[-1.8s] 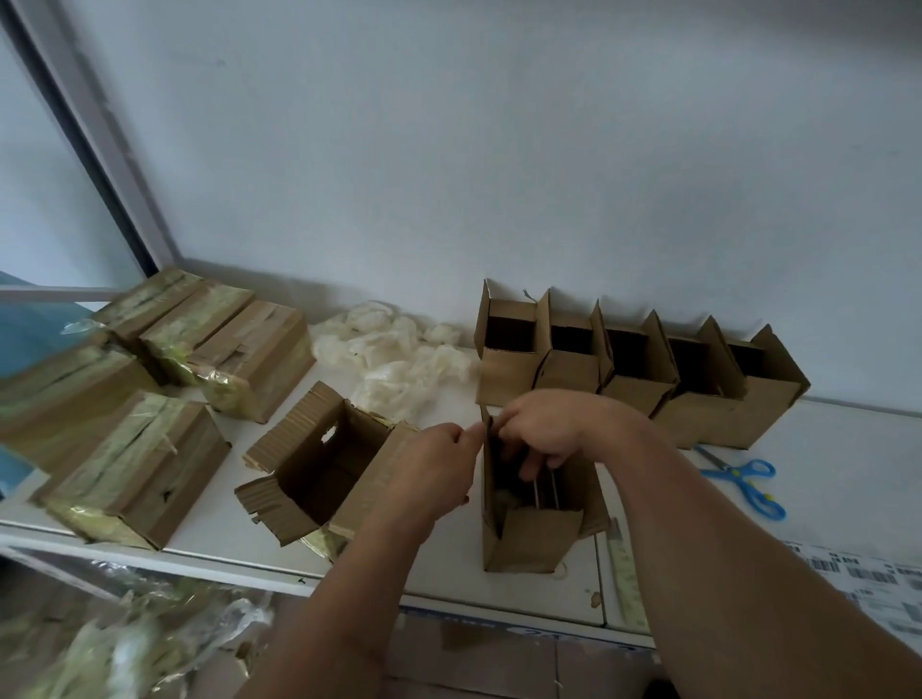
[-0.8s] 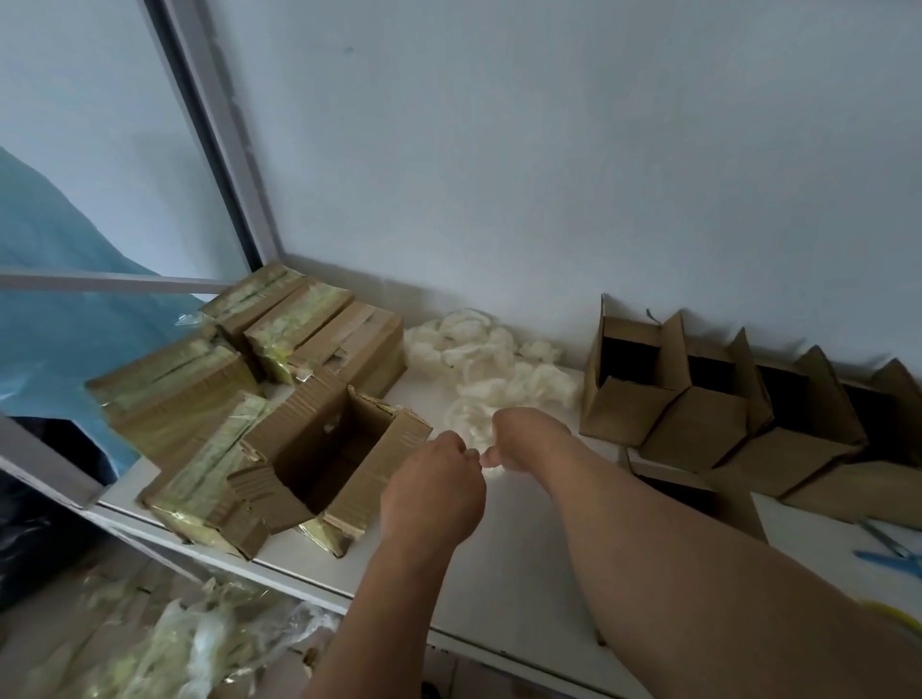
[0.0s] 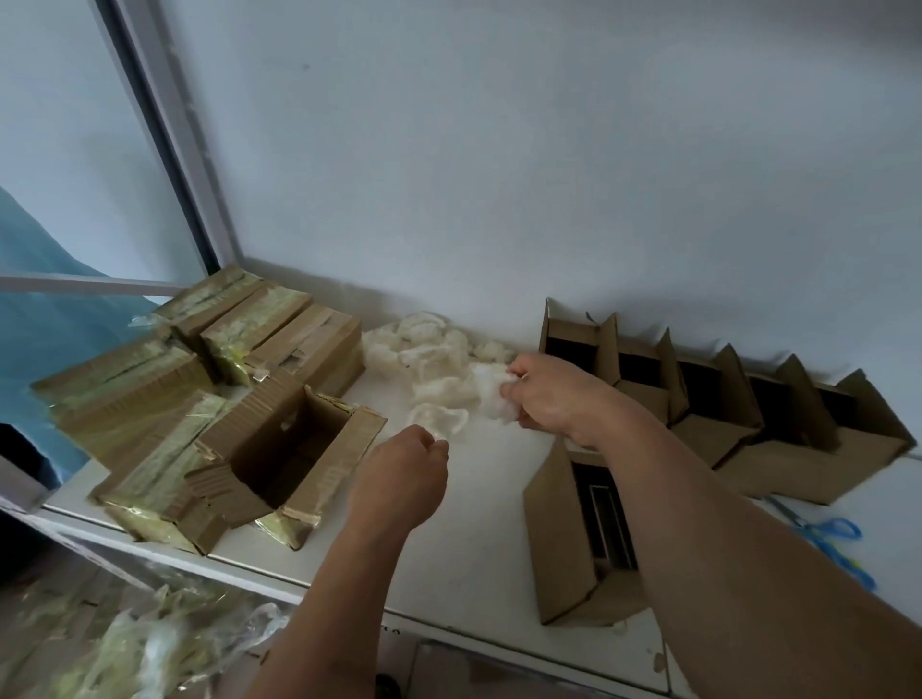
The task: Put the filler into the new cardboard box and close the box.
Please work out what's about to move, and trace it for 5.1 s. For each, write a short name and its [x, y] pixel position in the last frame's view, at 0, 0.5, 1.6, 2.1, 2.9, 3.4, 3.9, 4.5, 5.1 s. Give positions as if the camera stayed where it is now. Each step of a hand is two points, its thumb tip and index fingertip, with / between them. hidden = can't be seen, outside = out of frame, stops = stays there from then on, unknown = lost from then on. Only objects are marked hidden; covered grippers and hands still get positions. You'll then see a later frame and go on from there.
wad of white filler: [496, 392] [615, 422] [633, 517] [611, 505] [598, 523] [599, 531] [603, 531] stops
left hand: [440, 433]/[434, 445] [565, 419]/[564, 411] [586, 541]/[611, 516] [566, 524]/[602, 510] [579, 521]/[597, 503] [576, 523]/[591, 491] [576, 519]/[588, 493] [584, 472]/[589, 464] [527, 421]/[542, 430]
right hand: [501, 384]/[496, 388] [630, 408]/[630, 404] [641, 526]/[632, 505] [609, 503]/[616, 484] [599, 522]/[605, 516] [611, 536]/[612, 520] [599, 525]/[597, 495] [613, 478]/[634, 465] [624, 553]/[638, 491]

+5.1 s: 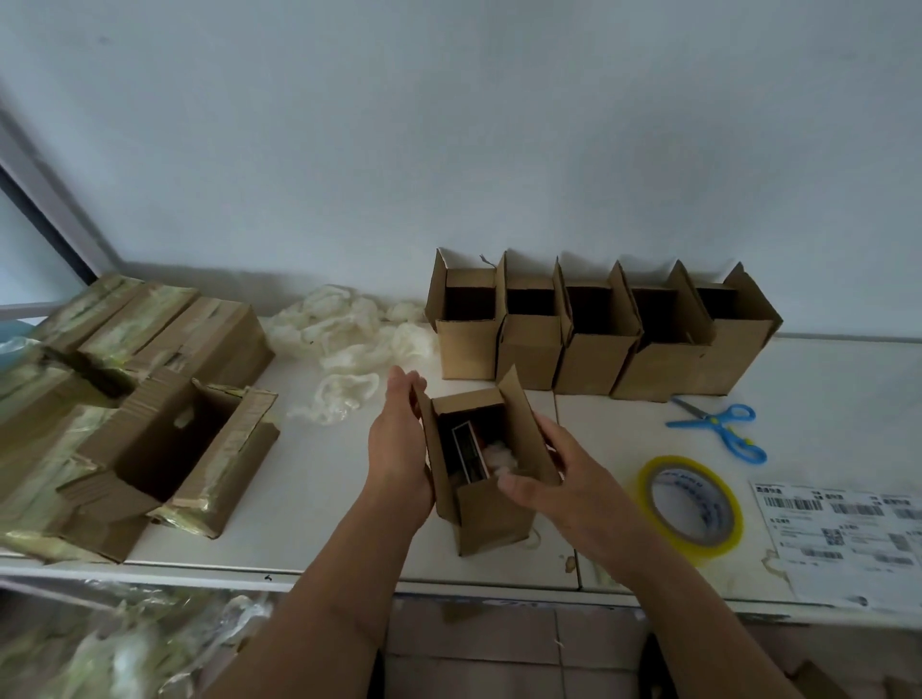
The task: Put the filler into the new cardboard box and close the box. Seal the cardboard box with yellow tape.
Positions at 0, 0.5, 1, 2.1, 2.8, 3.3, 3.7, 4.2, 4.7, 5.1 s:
small brown cardboard box: [484, 468] [511, 472] [520, 469] [554, 530] [572, 535] [595, 532] [588, 534] [535, 514] stops
yellow tape roll: [687, 507] [687, 507] [687, 507] [687, 507] [692, 516] [687, 497] [640, 475] [574, 478] [558, 477] [560, 464]
left hand: [399, 370]/[426, 377] [434, 379]/[441, 374] [447, 388]/[446, 376] [497, 420]/[474, 415] [495, 421]/[453, 407] [513, 407]/[478, 385] [497, 396]/[499, 385] [484, 384]/[501, 404] [516, 400]/[519, 420] [509, 393]/[518, 409]
right hand: [500, 473]/[515, 415] [481, 484]/[509, 400] [508, 451]/[488, 425] [522, 476]/[522, 450] [661, 539]/[662, 519] [673, 498]/[659, 490] [651, 444]/[605, 435] [574, 434]/[542, 437] [556, 433]/[529, 440] [560, 433]/[542, 422]

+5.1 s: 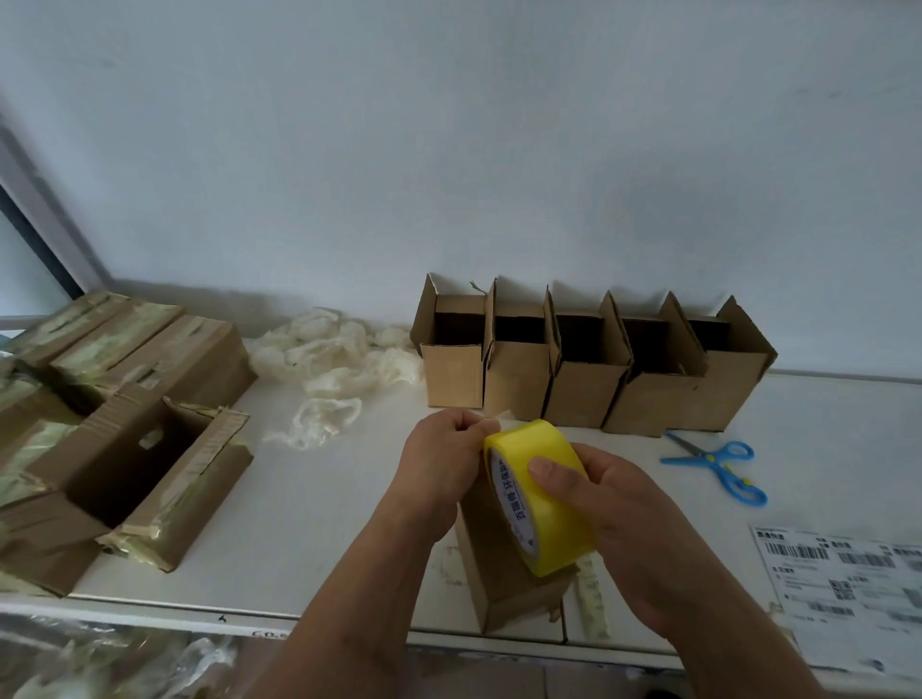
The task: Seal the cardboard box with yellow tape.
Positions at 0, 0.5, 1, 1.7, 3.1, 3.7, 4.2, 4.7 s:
small brown cardboard box: [501, 559] [501, 559] [501, 559] [506, 522] [530, 561] [537, 561] [548, 567] [535, 565]
yellow tape roll: [539, 496] [554, 548] [540, 523] [539, 514] [623, 663] [614, 696] outside outside
left hand: [492, 419]/[500, 436] [463, 395]/[469, 408] [469, 403]/[468, 406] [473, 441]/[474, 443] [533, 430]/[507, 446] [529, 426]/[504, 451] [523, 416]/[489, 430] [531, 459]/[490, 434]
right hand: [537, 460]/[523, 450] [518, 480]/[521, 498] [512, 448]/[513, 463] [514, 447]/[526, 465] [583, 574]/[586, 606] [572, 611]/[583, 650] [568, 614]/[582, 659] [564, 638]/[564, 673]

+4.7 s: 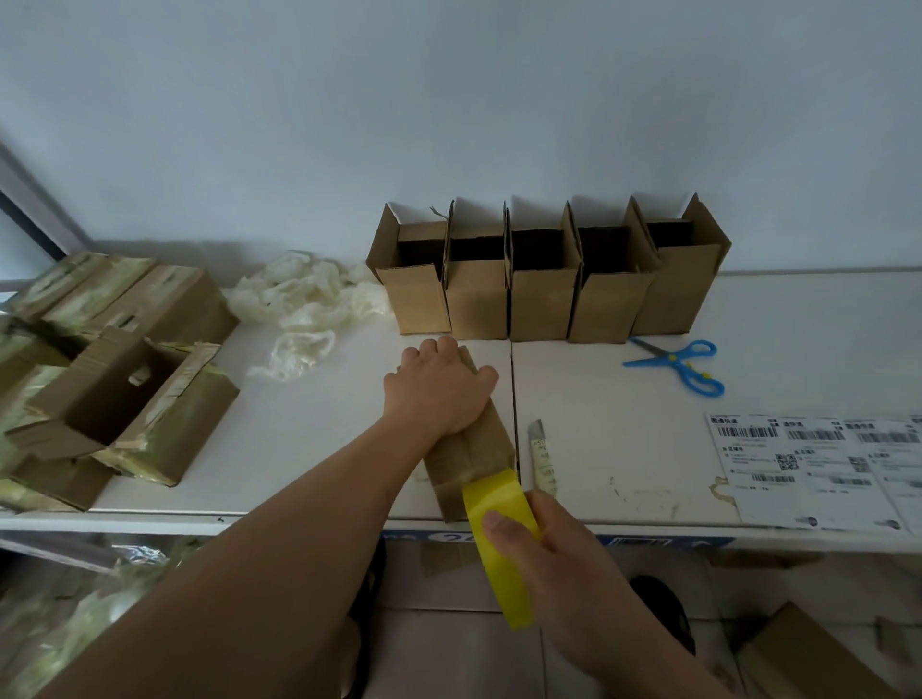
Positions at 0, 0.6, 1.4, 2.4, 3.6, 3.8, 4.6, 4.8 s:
small brown cardboard box: [464, 440] [461, 431] [449, 399] [452, 380] stops
yellow tape roll: [504, 545] [493, 538] [478, 521] [478, 512] [479, 524] stops
white utility knife: [542, 460] [542, 460] [542, 460] [542, 460] [537, 421] [514, 449] [537, 444] hidden
left hand: [484, 365]/[449, 349] [476, 345]/[453, 343] [491, 443]/[454, 352] [453, 360]/[421, 334] [468, 451]/[472, 450] stops
right hand: [492, 499]/[495, 528] [481, 486]/[480, 510] [457, 478]/[461, 486] [473, 440]/[468, 480] [553, 427]/[557, 435] [528, 447]/[518, 436] [549, 449]/[548, 430] [503, 411]/[507, 376]

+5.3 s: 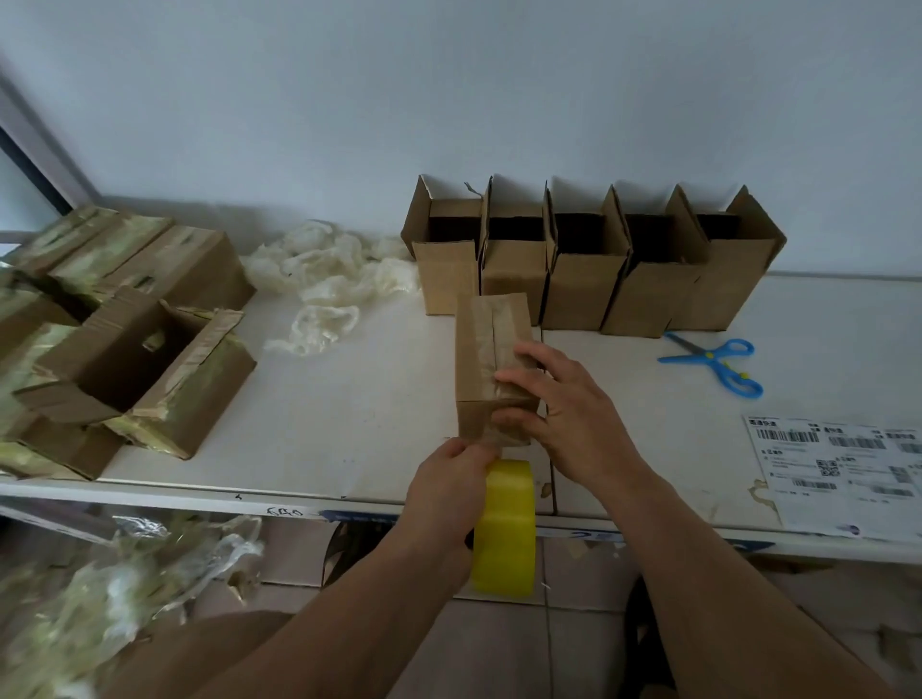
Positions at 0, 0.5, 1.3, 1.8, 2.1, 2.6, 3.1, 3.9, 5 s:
small brown cardboard box: [494, 368] [493, 352] [493, 352] [493, 352] [493, 352] [493, 352] [492, 351] [492, 424] [496, 434]
yellow tape roll: [504, 527] [457, 490] [475, 474] [486, 468] [488, 467] [443, 454] [358, 417] stops
left hand: [495, 439]/[502, 439] [455, 405]/[464, 412] [466, 420]/[463, 391] [478, 427]/[492, 426] [477, 427]/[495, 432] [432, 401]/[433, 394] [414, 371]/[419, 381] [503, 325]/[491, 353] [549, 318]/[524, 315]
right hand: [499, 411]/[497, 372] [501, 372]/[504, 362] [489, 418]/[481, 424] [498, 421]/[492, 428] [503, 421]/[502, 404] [522, 378]/[520, 369] [475, 397]/[496, 332] [475, 484]/[491, 406] [620, 403]/[612, 406]

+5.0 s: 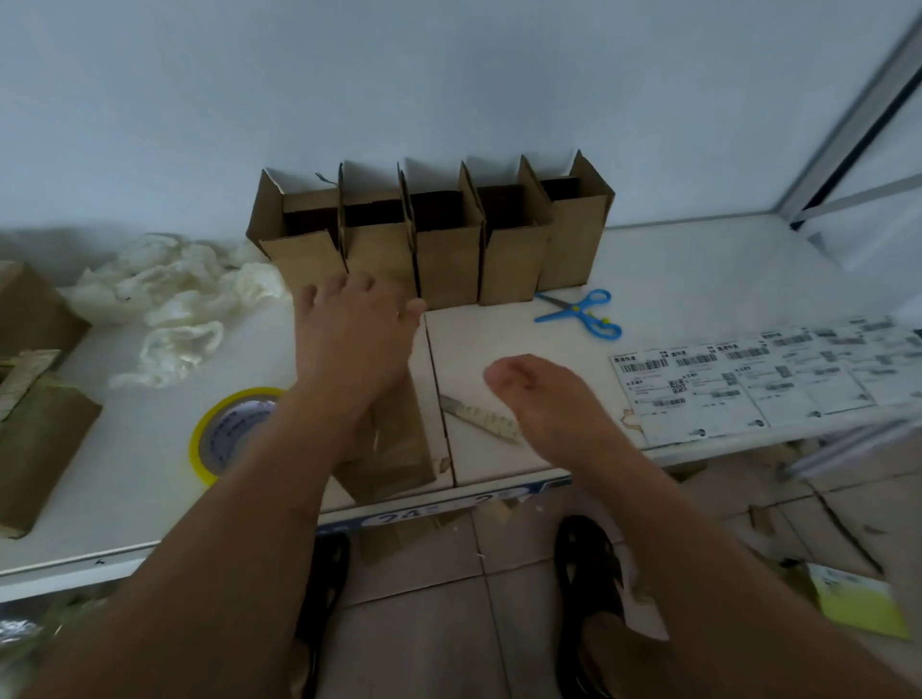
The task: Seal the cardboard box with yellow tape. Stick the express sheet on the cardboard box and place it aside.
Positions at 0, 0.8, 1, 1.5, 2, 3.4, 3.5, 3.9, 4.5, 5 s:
white express shipping label: [658, 396] [648, 392] [649, 375] [563, 336] [397, 365] [377, 381] [376, 381] [372, 381] [377, 394] [379, 398]
left hand: [411, 295]/[391, 297] [641, 383]/[618, 375] [631, 377]/[608, 367] [519, 369]/[497, 367] [350, 365]/[336, 368] [359, 407]/[337, 386] [359, 410]/[336, 389] [350, 408]/[334, 402] [361, 420]/[342, 453] [361, 419]/[347, 447]
right hand: [487, 365]/[487, 369] [670, 391]/[690, 395] [675, 373]/[677, 388] [597, 325]/[587, 333] [437, 346]/[434, 348] [407, 361]/[414, 349] [402, 367]/[413, 354] [385, 337]/[406, 309] [336, 338]/[341, 326] [305, 323]/[334, 333]

